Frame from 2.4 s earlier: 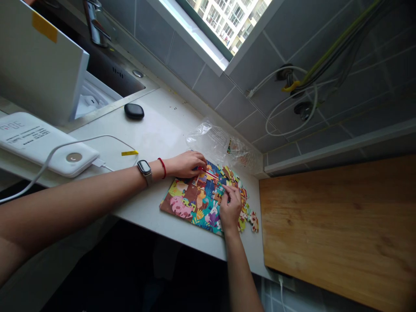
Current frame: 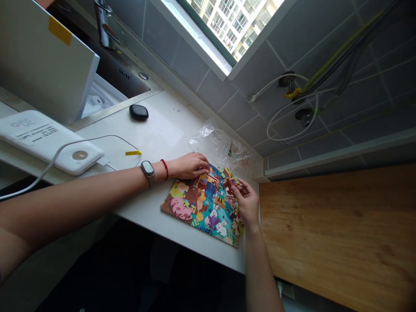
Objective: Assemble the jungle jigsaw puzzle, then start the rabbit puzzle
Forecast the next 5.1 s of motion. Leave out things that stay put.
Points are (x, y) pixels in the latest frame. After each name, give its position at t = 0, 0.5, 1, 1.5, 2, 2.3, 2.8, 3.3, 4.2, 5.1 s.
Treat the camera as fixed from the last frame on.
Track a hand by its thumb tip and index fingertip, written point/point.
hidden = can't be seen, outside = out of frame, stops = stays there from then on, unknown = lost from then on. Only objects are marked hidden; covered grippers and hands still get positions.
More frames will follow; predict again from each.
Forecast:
red-striped orange puzzle piece: (233, 184) (212, 180) (212, 181) (211, 184) (212, 182) (212, 182) (212, 181) (210, 181) stops
left hand: (209, 172)/(209, 173) (206, 184)/(208, 186) (205, 187)/(208, 188) (205, 185)/(209, 187) (209, 185)/(209, 185) (207, 188)/(208, 187) (204, 193)/(212, 189) (206, 167)/(212, 170) (203, 165)/(211, 167) (206, 166)/(210, 167)
right hand: (233, 186)/(236, 179) (212, 187)/(213, 180) (216, 188)/(214, 184) (214, 189)/(214, 191) (211, 191)/(211, 188) (212, 189)/(211, 188) (216, 187)/(212, 183) (214, 189)/(213, 184) stops

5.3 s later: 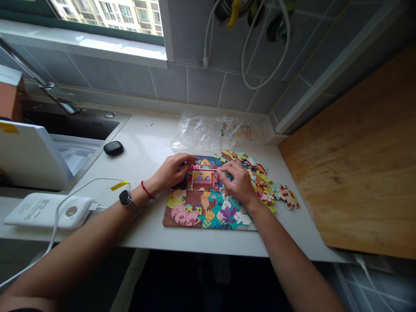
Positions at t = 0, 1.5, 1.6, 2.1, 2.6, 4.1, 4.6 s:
brown and yellow puzzle piece: hidden hidden hidden hidden (243, 158) (267, 143) (270, 146)
right hand: (219, 171)/(216, 173) (239, 161)/(245, 151) (236, 161)/(241, 150) (241, 162)/(241, 154) (239, 161)/(242, 148) (270, 146)/(280, 144) (272, 148)/(285, 148)

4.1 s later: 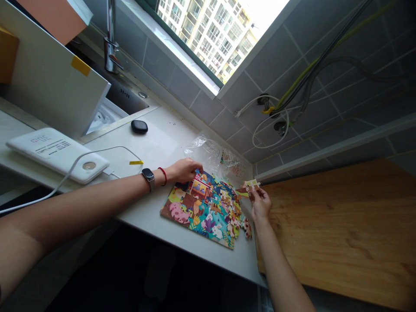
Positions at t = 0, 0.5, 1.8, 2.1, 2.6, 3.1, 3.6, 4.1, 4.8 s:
brown and yellow puzzle piece: (251, 185) (252, 187) (211, 175) (215, 176) (215, 175) (214, 176) (214, 179) (228, 181) (248, 219)
left hand: (192, 173)/(202, 174) (192, 173)/(201, 174) (207, 174)/(199, 179) (207, 173)/(199, 178) (209, 171)/(201, 174) (211, 171)/(201, 175) (210, 173)/(200, 178) (202, 166)/(198, 169) (197, 159)/(192, 163)
right hand: (253, 188)/(257, 190) (254, 190)/(259, 193) (215, 180)/(217, 177) (223, 179)/(221, 182) (225, 179)/(222, 182) (220, 180)/(218, 182) (221, 181)/(220, 184) (235, 181)/(234, 178) (249, 227)/(250, 218)

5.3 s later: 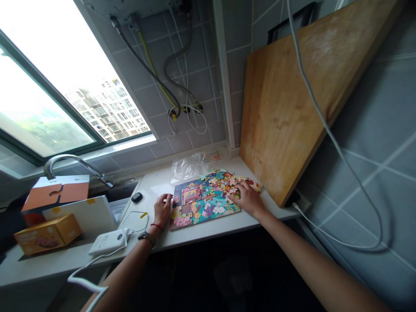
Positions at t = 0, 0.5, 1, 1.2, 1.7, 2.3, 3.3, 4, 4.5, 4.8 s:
pink and cream puzzle piece: hidden hidden hidden hidden hidden hidden (247, 192) (196, 188) (196, 190) (198, 186)
left hand: (170, 194)/(172, 197) (172, 204)/(175, 203) (179, 207)/(182, 205) (178, 207)/(182, 206) (179, 207)/(182, 206) (183, 208)/(185, 206) (189, 214)/(191, 208) (196, 229)/(203, 224) (195, 226)/(203, 221) (196, 225)/(202, 221)
right hand: (230, 194)/(235, 189) (239, 185)/(242, 190) (242, 184)/(242, 188) (244, 188)/(243, 190) (244, 192)/(244, 197) unknown

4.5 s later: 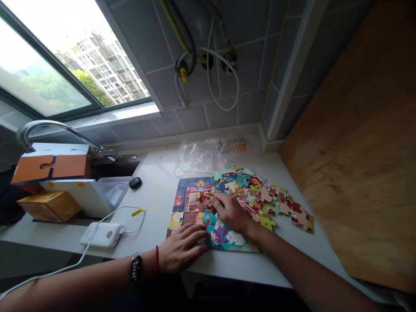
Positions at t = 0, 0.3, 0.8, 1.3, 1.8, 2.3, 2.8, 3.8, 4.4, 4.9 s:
pink and cream puzzle piece: (206, 202) (210, 196) (207, 200) (209, 197) (212, 193) (209, 197) (209, 197) (209, 197) (210, 199) (212, 200)
left hand: (199, 252)/(210, 246) (199, 251)/(209, 246) (196, 246)/(211, 243) (196, 212)/(205, 207) (206, 194)/(209, 190) (204, 200)/(202, 203) (203, 200)/(202, 205) (203, 198)/(205, 193) (203, 199)/(206, 193) (204, 197)/(209, 191)
right hand: (211, 197)/(215, 210) (214, 194)/(218, 204) (211, 202)/(212, 204) (217, 192)/(218, 198) (216, 191)/(215, 193) (214, 195)/(215, 197) (213, 197)/(217, 203) (216, 196)/(211, 189) (216, 198)/(209, 189) (217, 199)/(212, 197)

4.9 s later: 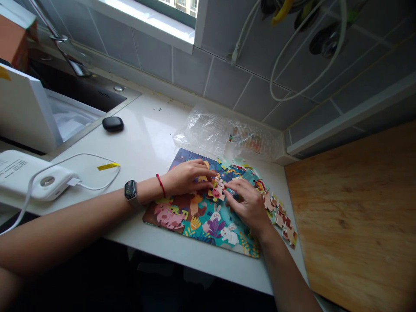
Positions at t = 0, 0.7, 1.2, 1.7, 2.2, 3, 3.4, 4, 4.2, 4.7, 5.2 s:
pink and cream puzzle piece: (218, 189) (218, 188) (215, 186) (215, 187) (217, 188) (219, 190) (217, 192) (218, 190) (217, 191) (221, 204) (231, 204)
left hand: (212, 183)/(218, 177) (210, 176)/(215, 178) (211, 195)/(218, 191) (212, 194)/(215, 193) (212, 195)/(217, 195) (215, 198)/(218, 198) (200, 178)/(216, 184) (200, 175)/(216, 180) (201, 175)/(216, 178) (205, 175)/(216, 178) (209, 174)/(217, 179)
right hand: (226, 190)/(220, 185) (225, 190)/(222, 187) (252, 179)/(247, 174) (258, 212)/(258, 195) (267, 206)/(271, 193) (241, 237)/(236, 221) (216, 211)/(214, 195) (217, 206)/(216, 194) (217, 205)/(217, 192) (219, 208)/(222, 196) (230, 208)/(230, 198)

